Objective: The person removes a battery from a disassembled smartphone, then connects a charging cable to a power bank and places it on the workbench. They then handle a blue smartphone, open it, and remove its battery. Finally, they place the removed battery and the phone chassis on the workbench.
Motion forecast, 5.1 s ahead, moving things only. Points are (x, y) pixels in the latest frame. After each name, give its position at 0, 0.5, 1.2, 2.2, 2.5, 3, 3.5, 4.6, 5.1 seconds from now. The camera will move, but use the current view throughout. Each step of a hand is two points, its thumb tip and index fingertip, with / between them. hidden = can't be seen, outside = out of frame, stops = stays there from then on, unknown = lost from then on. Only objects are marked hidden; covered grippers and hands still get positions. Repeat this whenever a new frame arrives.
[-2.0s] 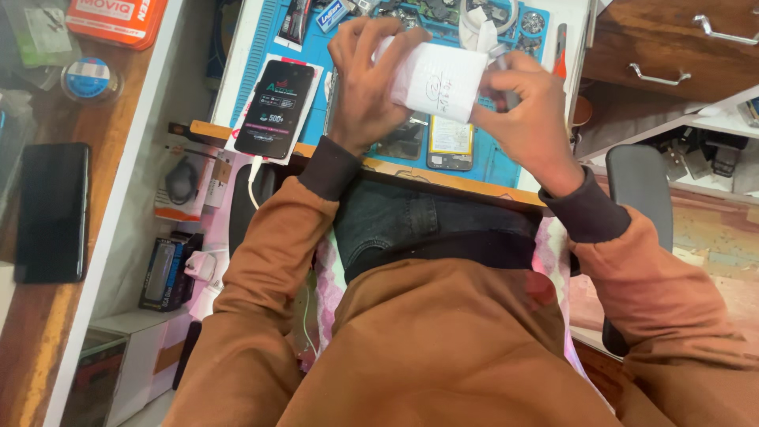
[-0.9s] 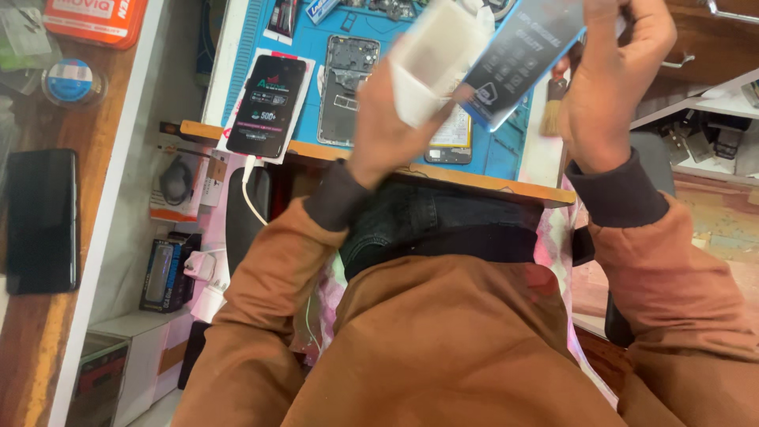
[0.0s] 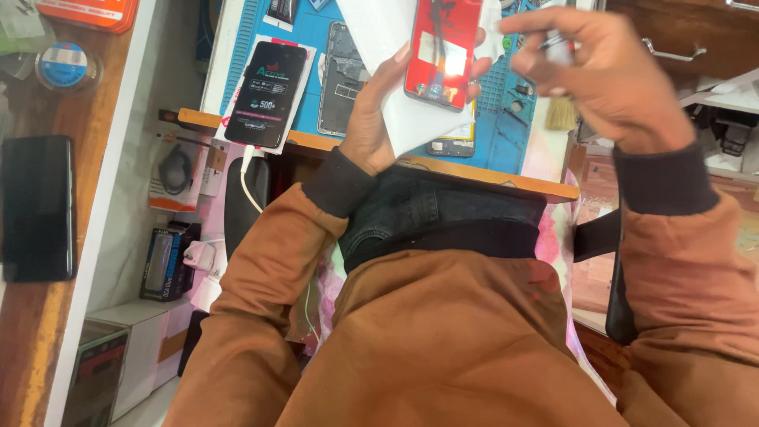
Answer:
white foam packaging sleeve: (403, 74) (436, 77) (371, 47) (366, 52) (360, 59) (355, 53) (429, 75) (504, 45) (517, 35)
red-backed replacement phone screen: (444, 45) (492, 66) (482, 84) (515, 61) (521, 58) (537, 39) (491, 62) (517, 32) (522, 25)
silver precision screwdriver: (557, 50) (534, 78) (516, 99) hidden hidden hidden (527, 79) hidden hidden
left hand: (405, 53)/(454, 28) (449, 70)/(479, 58) (353, 22)/(378, 11) (358, 30)/(374, 8) (337, 14)/(378, 19) (332, 24)/outside (427, 62)/(420, 29) (421, 58)/(421, 24) (408, 53)/(418, 40)
right hand: (523, 58)/(521, 34) (493, 63)/(486, 44) (497, 63)/(486, 76) (534, 33)/(521, 51) (540, 27)/(526, 47) (577, 1)/(567, 14) (531, 28)/(511, 34) outside unknown

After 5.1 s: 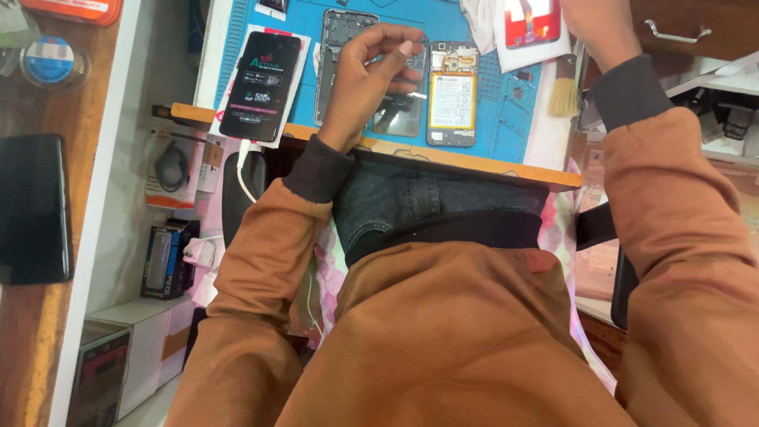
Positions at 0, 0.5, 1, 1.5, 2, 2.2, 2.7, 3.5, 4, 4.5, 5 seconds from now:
white foam packaging sleeve: (517, 31) (526, 21) (526, 21) (526, 21) (526, 21) (526, 21) (526, 21) (526, 21) (526, 21) (518, 23) (444, 24)
red-backed replacement phone screen: (523, 20) (526, 13) (526, 13) (526, 13) (526, 13) (526, 13) (526, 13) (526, 13) (526, 13) (526, 8) (451, 19)
opened blue smartphone with yellow-edged battery: (452, 94) (452, 94) (452, 94) (465, 88) (456, 78) (454, 80) (443, 89) (439, 86) (350, 51) (326, 42) (330, 44)
silver precision screwdriver: hidden (582, 2) (553, 110) (539, 112) stops
left hand: (407, 48)/(416, 35) (458, 110)/(444, 44) (472, 120)/(435, 37) (465, 92)/(447, 29) (453, 82)/(430, 6) (457, 78)/(426, 5) (454, 80)/(453, 61) (401, 41)/(436, 21) (276, 8)/outside (258, 10)/outside (263, 3)/outside

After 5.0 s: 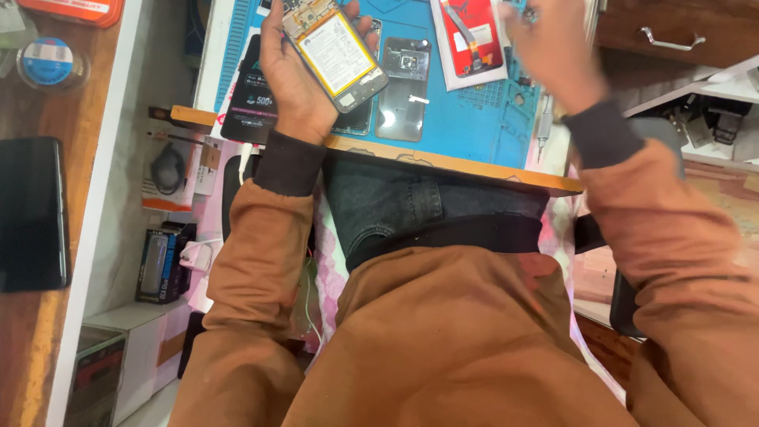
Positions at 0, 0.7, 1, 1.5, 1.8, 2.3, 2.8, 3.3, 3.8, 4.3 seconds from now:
opened blue smartphone with yellow-edged battery: (334, 47) (381, 70) (386, 73) (400, 73) (398, 76) (404, 79) (395, 76) (401, 85) (401, 84) (411, 91)
small thin metal pry tool: hidden (548, 49) (524, 21) (440, 71) (436, 73) (435, 77) (433, 87) (440, 89) (438, 87) (441, 69)
left hand: (268, 5)/outside (358, 31)/(379, 8) (372, 38)/(381, 6) (368, 42)/(375, 11) (371, 43)/(378, 5) (357, 55)/(375, 15) (343, 54)/(378, 17) (356, 60)/(387, 29) (357, 58)/(388, 19) (369, 67)/(393, 35)
right hand: (500, 17)/outside (564, 47)/(557, 42) (531, 32)/(532, 18) (446, 77)/(445, 69) (441, 83)/(442, 74) (440, 87)/(447, 82) (431, 96)/(424, 81) (443, 96)/(435, 106) (445, 94)/(444, 89) (440, 78)/(445, 74)

